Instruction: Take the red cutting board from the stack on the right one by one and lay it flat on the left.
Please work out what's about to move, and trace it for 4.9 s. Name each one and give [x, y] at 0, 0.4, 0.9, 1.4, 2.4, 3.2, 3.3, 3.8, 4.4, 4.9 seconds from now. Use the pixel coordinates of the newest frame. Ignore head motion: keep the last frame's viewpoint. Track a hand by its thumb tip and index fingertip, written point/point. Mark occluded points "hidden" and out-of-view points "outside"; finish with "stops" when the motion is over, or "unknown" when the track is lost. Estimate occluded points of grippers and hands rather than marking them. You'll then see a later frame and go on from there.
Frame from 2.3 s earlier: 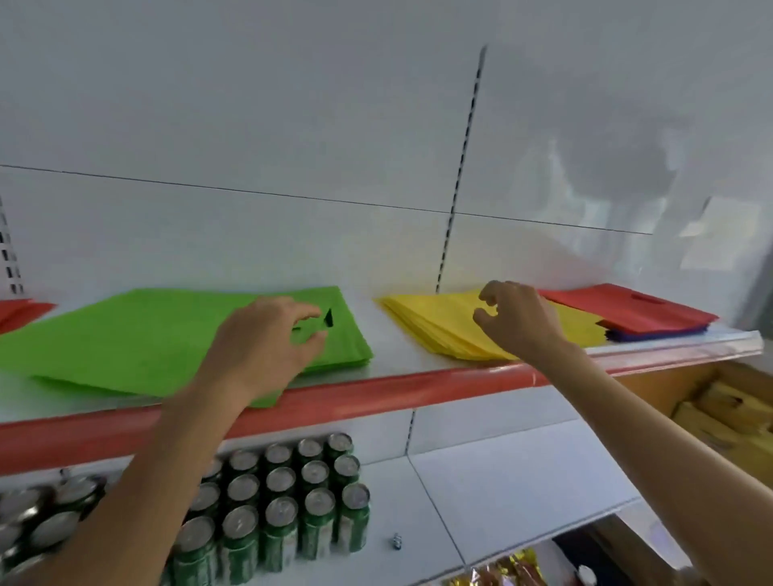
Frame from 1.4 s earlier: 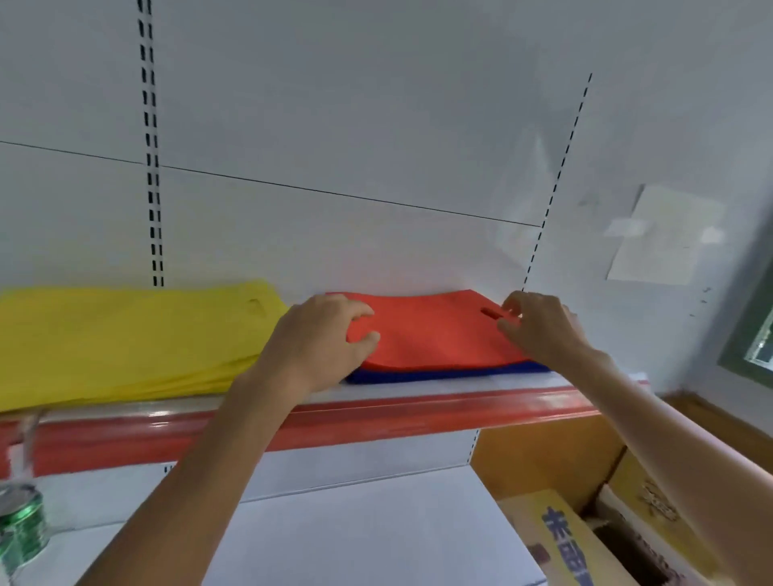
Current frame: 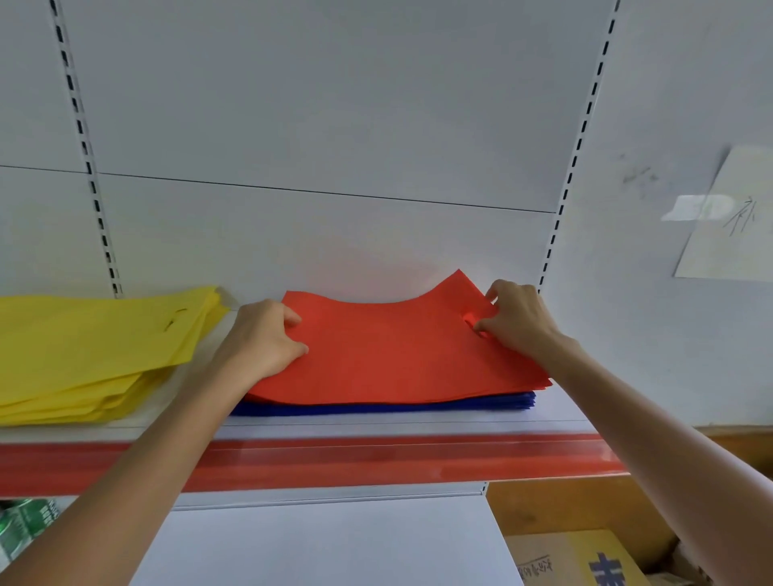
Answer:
red flat bag with handle slot: [389, 348] [404, 347] [190, 314] outside outside outside outside outside outside hidden
left hand: [303, 343]/[296, 310] [320, 315]/[314, 291] [29, 285]/[41, 250] outside outside outside outside outside outside outside
right hand: [473, 323]/[489, 303] [497, 296]/[505, 278] [274, 242]/[306, 233] outside/[22, 220] outside outside outside outside outside outside

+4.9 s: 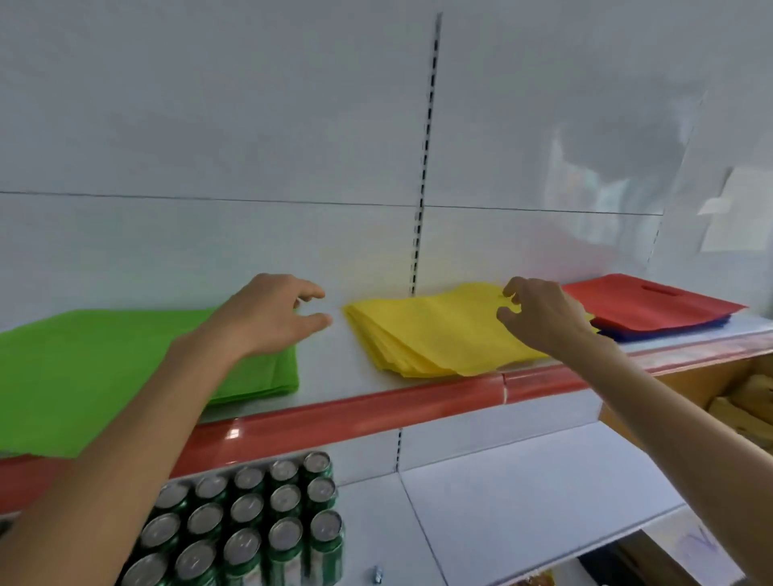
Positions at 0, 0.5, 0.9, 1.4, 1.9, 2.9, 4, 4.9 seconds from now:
red flat bag with handle slot: [640, 302] [640, 302] [640, 302] [640, 302] [568, 311] [559, 314] [393, 312] [187, 308]
left hand: [333, 315]/[325, 289] [518, 307]/[496, 286] [604, 296]/[583, 277] [613, 301]/[572, 296] [608, 295]/[573, 294] [610, 286]/[584, 280] [390, 285]/[357, 259] outside
right hand: [499, 302]/[504, 284] [614, 277]/[608, 262] [666, 278]/[658, 267] [674, 277]/[669, 276] [660, 277]/[671, 281] [670, 277]/[656, 266] [504, 258]/[510, 251] [182, 255]/[213, 246]

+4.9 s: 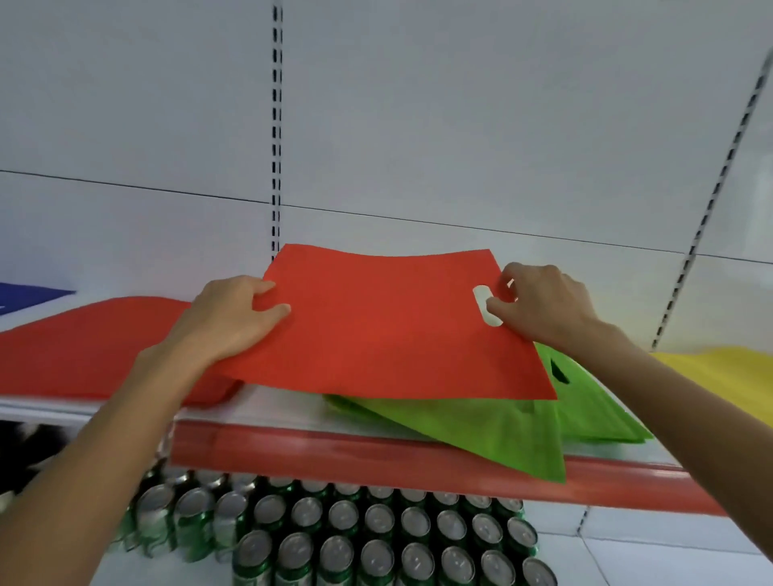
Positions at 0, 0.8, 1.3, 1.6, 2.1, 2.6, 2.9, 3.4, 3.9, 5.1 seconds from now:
red flat bag with handle slot: [386, 324] [255, 370] [275, 371] [277, 375] [195, 337] stops
left hand: [287, 305]/[274, 279] [14, 321]/[27, 306] [26, 331]/[43, 317] [35, 335]/[53, 318] [185, 311]/[197, 291] [532, 355]/[521, 331] [652, 350]/[627, 326] outside outside outside
right hand: [485, 289]/[502, 282] [215, 322]/[237, 319] [224, 331]/[252, 339] [229, 335]/[255, 338] [360, 275]/[364, 277] [731, 362]/[721, 350] outside outside outside outside

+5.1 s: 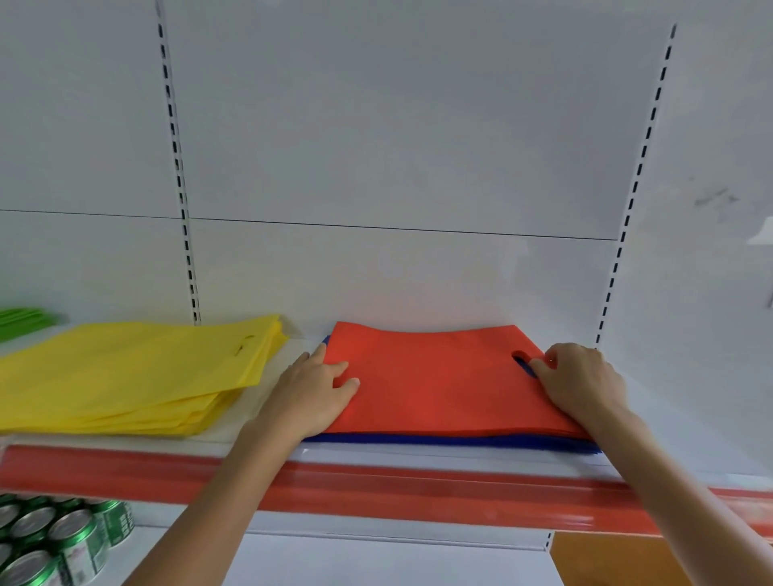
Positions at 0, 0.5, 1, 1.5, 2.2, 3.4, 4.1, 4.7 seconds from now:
red flat bag with handle slot: [435, 381] [432, 372] [443, 373] [351, 332] [132, 320] outside outside outside
left hand: [358, 370]/[350, 349] [351, 369]/[345, 355] [352, 349]/[340, 325] [207, 323]/[209, 297] outside outside outside outside
right hand: [534, 350]/[550, 369] [524, 348]/[554, 358] [537, 332]/[554, 328] [417, 302]/[452, 325] [99, 279]/[145, 278] outside outside outside

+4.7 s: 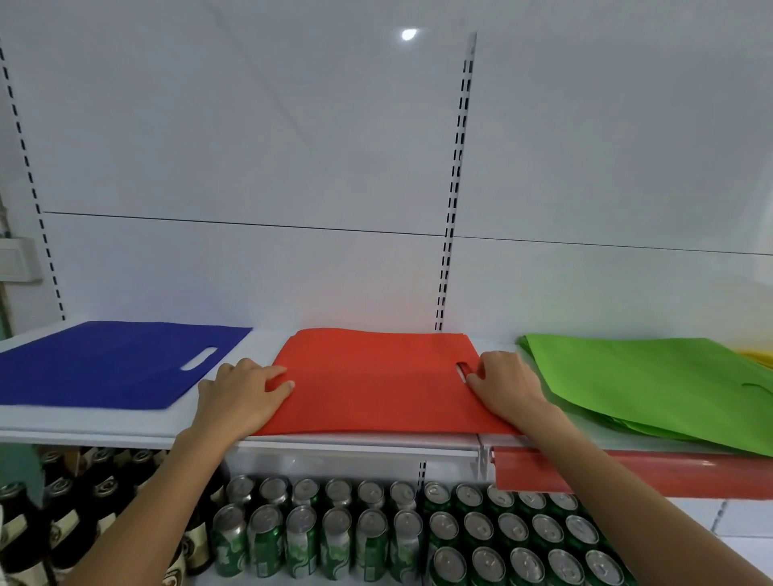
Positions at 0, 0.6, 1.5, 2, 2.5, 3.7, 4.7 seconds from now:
red flat bag with handle slot: [377, 381] [366, 355] stops
left hand: [293, 374]/[286, 358] [298, 349]/[286, 342] [709, 331]/[672, 315] outside outside outside outside
right hand: [467, 360]/[483, 371] [520, 303]/[520, 297] outside outside outside outside outside

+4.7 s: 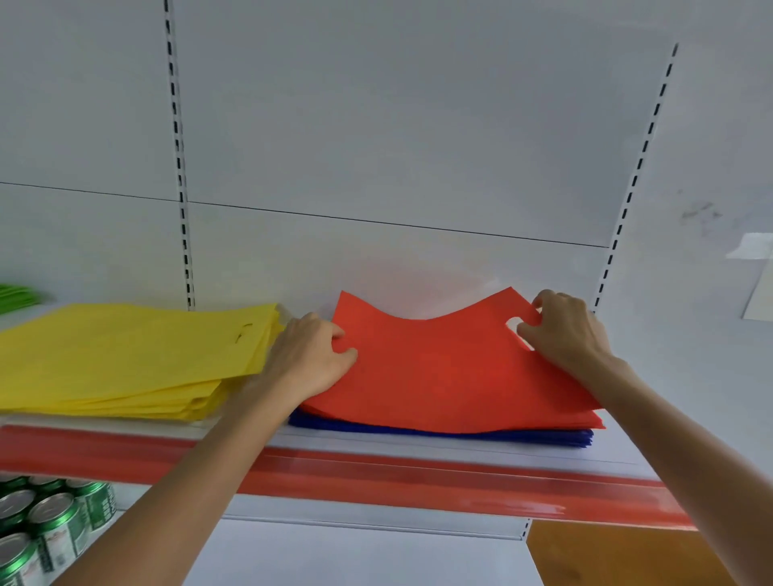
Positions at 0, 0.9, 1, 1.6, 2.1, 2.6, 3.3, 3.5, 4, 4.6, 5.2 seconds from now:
red flat bag with handle slot: [435, 371] [133, 314] [109, 313] outside outside outside outside outside outside outside hidden
left hand: [354, 342]/[342, 321] outside outside outside outside outside outside outside outside outside outside
right hand: [517, 316]/[538, 309] [119, 249]/[154, 243] [75, 243]/[111, 238] outside outside outside outside outside outside outside [140, 317]/[174, 307]

